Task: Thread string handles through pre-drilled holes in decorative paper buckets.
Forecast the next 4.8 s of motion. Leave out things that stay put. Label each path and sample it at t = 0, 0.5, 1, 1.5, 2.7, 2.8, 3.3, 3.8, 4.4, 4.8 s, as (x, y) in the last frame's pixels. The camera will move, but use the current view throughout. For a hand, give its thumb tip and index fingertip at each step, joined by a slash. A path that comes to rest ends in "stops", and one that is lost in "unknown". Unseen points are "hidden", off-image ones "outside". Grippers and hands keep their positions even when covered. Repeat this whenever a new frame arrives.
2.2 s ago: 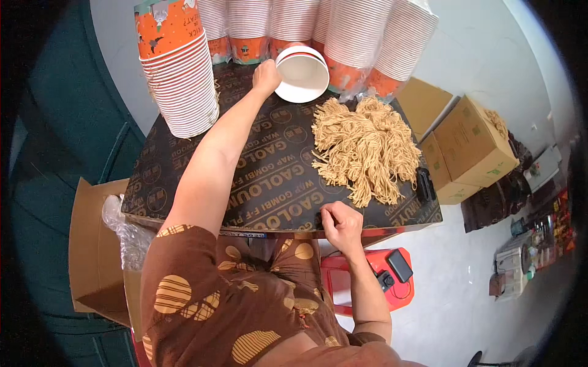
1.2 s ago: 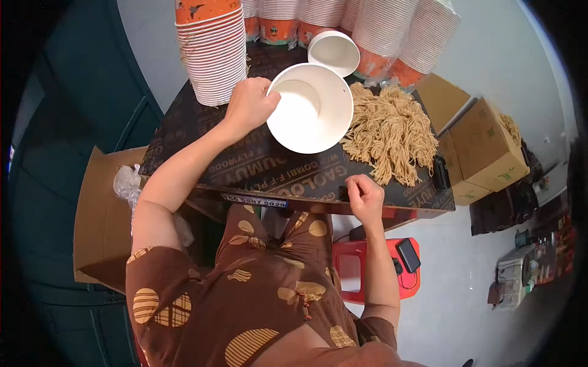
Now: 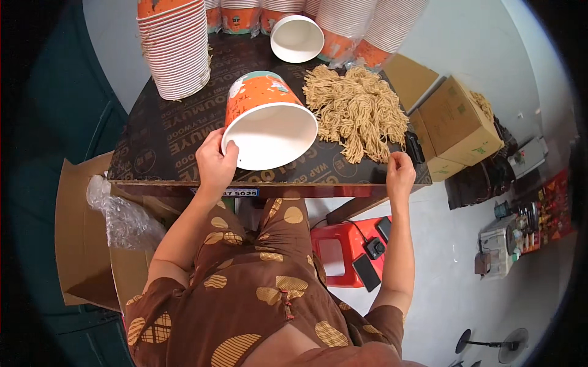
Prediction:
tan string handle: hidden hidden hidden hidden hidden hidden (384, 147) (340, 170) (326, 184) (327, 183)
left hand: (231, 141)/(232, 134) (229, 143)/(230, 141) (231, 143)/(232, 143) (230, 143)/(231, 143) (230, 143)/(229, 144) (230, 142)/(229, 145) (232, 143)/(231, 146) (235, 141)/(232, 146) (240, 147)/(238, 153) (243, 174)/(243, 185)
right hand: (392, 156)/(392, 156) (395, 140)/(395, 135) (395, 138)/(396, 137) (391, 130)/(391, 128) (378, 150)/(380, 150) (374, 149)/(377, 149) (377, 158)/(377, 160) (327, 207)/(327, 205) (276, 234)/(274, 229) (299, 217)/(291, 204)

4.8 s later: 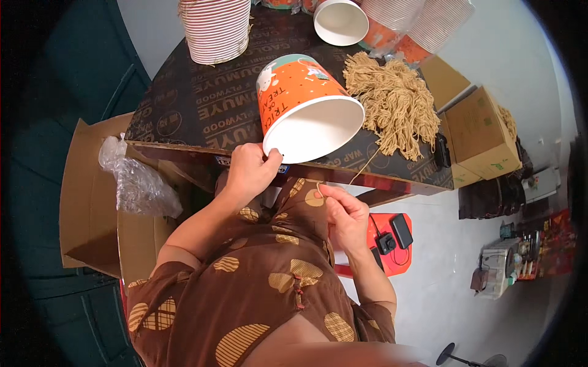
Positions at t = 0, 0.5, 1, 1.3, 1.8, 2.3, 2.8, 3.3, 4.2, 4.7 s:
orange decorated paper bucket: (307, 108) (290, 119) (300, 125) (305, 129) (289, 119) (290, 115) (290, 118) (286, 120) (308, 117) (305, 115)
left hand: (274, 149)/(271, 161) (284, 165)/(303, 165) (284, 172)/(305, 180) (286, 173)/(307, 180) (286, 166)/(299, 188) (284, 165)/(284, 197) (284, 167)/(286, 200) (289, 169)/(299, 202) (305, 193)/(307, 187) (303, 160)/(306, 158)
right hand: (327, 201)/(320, 187) (320, 205)/(319, 182) (325, 195)/(321, 184) (315, 190)/(310, 183) (328, 187)/(327, 187) (319, 188)/(323, 195) (312, 187)/(318, 196) (316, 182)/(317, 183) (318, 163)/(316, 179) (315, 165)/(314, 182)

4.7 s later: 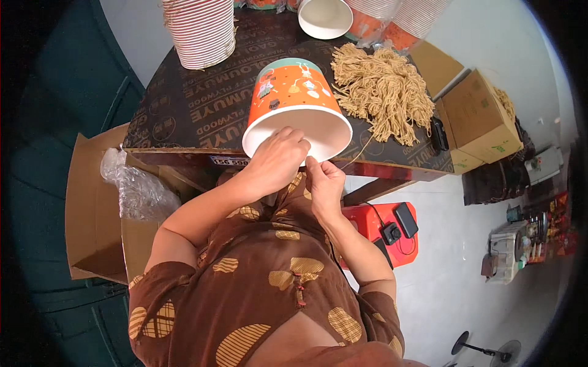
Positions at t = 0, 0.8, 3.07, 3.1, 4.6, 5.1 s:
orange decorated paper bucket: (295, 109) (295, 108) (308, 106) stops
tan string handle: (356, 157) (356, 158) (365, 152) (365, 151) (323, 152) (318, 157)
left hand: (296, 154)/(299, 151) (293, 153)/(295, 149) (314, 145)/(310, 152) stops
right hand: (310, 157)/(309, 174) (308, 157)/(310, 178) (333, 153)/(327, 158) (334, 152)/(327, 157) (326, 156)/(328, 147) (317, 158)/(321, 158)

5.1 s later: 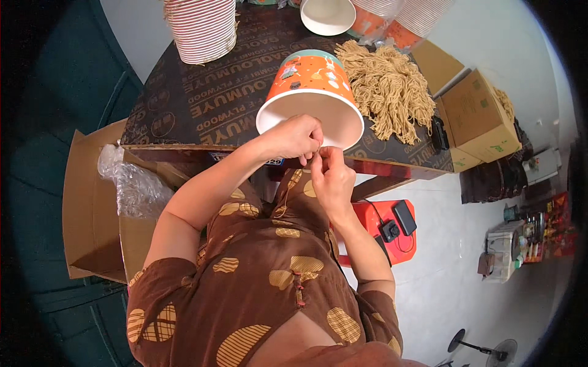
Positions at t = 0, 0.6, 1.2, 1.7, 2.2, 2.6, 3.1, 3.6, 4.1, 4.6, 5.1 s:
tan string handle: (320, 154) (324, 167) (374, 146) (240, 199) (243, 197) (244, 199) (293, 182) (259, 151) (255, 146) (253, 144) (254, 137)
right hand: (318, 155)/(322, 155) (327, 160)/(328, 165) (418, 157)/(418, 155) (309, 193)/(299, 182) (307, 161)/(306, 172) (281, 194)/(276, 180) (291, 177)/(285, 166) (244, 220)/(219, 200) (327, 154)/(334, 141) (323, 150)/(329, 146) (321, 153)/(321, 153)

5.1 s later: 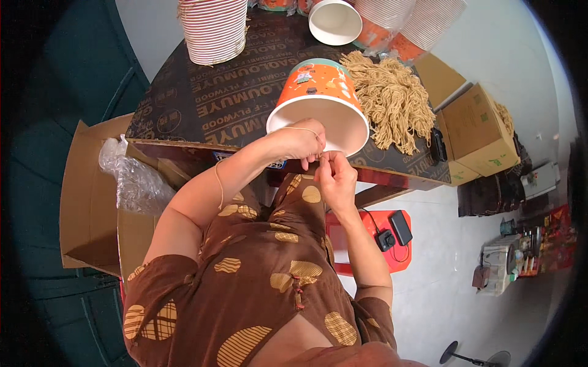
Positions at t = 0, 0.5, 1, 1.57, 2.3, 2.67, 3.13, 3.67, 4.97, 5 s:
orange decorated paper bucket: (318, 107) (316, 107) (313, 107) (315, 108) (311, 105) (312, 106) (309, 105) (311, 107) (306, 106) (306, 106)
tan string handle: (257, 139) (255, 139) (254, 148) (252, 165) stops
right hand: (322, 159)/(321, 159) (324, 161)/(324, 157) (325, 162)/(326, 153) (324, 162)/(326, 155) (324, 158)/(327, 144) (322, 158)/(326, 151) (320, 155)/(318, 146) (321, 155)/(321, 149) (324, 157)/(327, 150) (325, 157)/(328, 148)

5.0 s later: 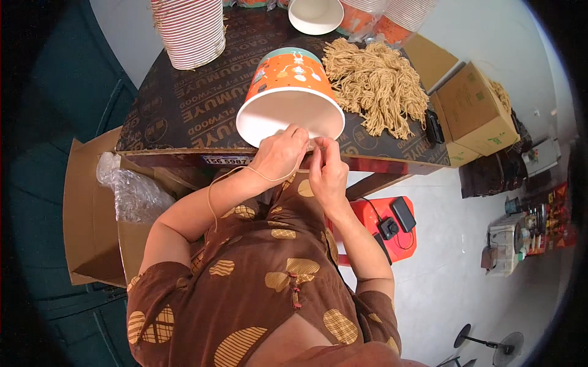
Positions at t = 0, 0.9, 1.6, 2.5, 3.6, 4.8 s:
orange decorated paper bucket: (290, 99) (295, 100) (295, 99) (302, 101) stops
tan string handle: (243, 167) (240, 153) (242, 152) (239, 154) (245, 164) (265, 179)
left hand: (304, 144)/(302, 139) (297, 137)/(297, 139) (299, 136)/(296, 137) (300, 143)/(295, 151) (307, 156)/(302, 151) (304, 151)/(302, 151)
right hand: (315, 149)/(317, 140) (311, 150)/(314, 147) (312, 164)/(312, 157) (317, 161)/(317, 154) (309, 173)/(309, 159) (314, 189)/(319, 185)

